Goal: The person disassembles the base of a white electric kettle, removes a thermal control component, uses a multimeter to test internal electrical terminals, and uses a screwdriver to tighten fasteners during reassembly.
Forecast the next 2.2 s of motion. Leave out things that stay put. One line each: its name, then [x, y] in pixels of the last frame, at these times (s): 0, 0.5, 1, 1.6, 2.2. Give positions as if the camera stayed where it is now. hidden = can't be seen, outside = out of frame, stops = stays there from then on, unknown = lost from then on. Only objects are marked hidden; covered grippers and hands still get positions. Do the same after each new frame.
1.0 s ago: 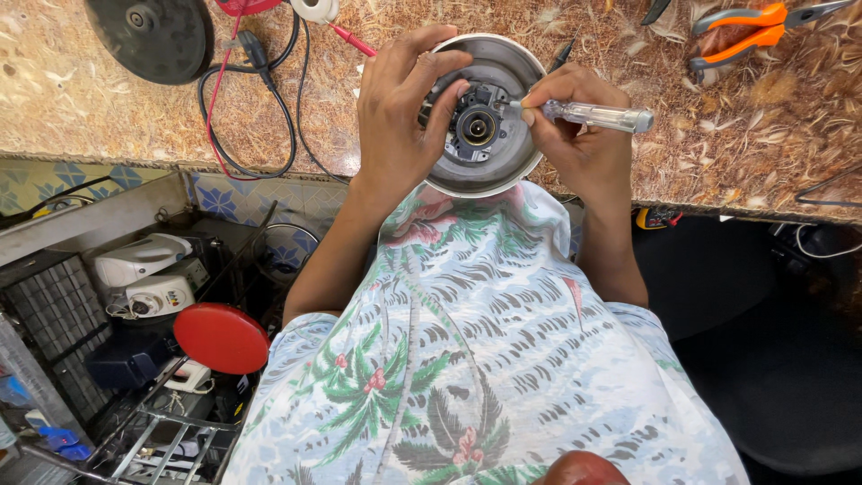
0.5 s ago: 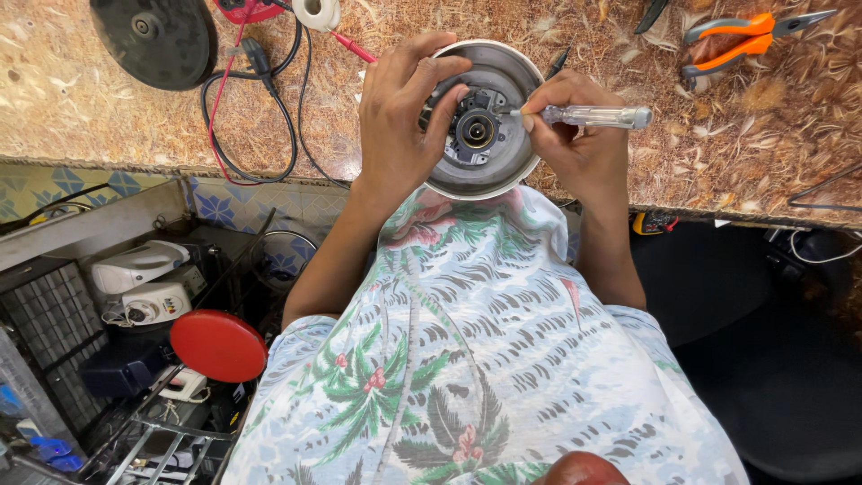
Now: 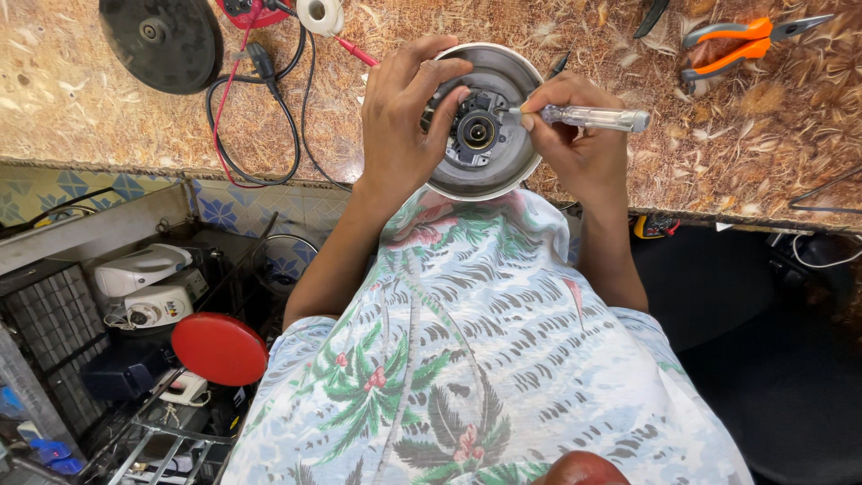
clear-handled tester screwdriver: [576, 116] [581, 109] [576, 105] [584, 99] [583, 102]

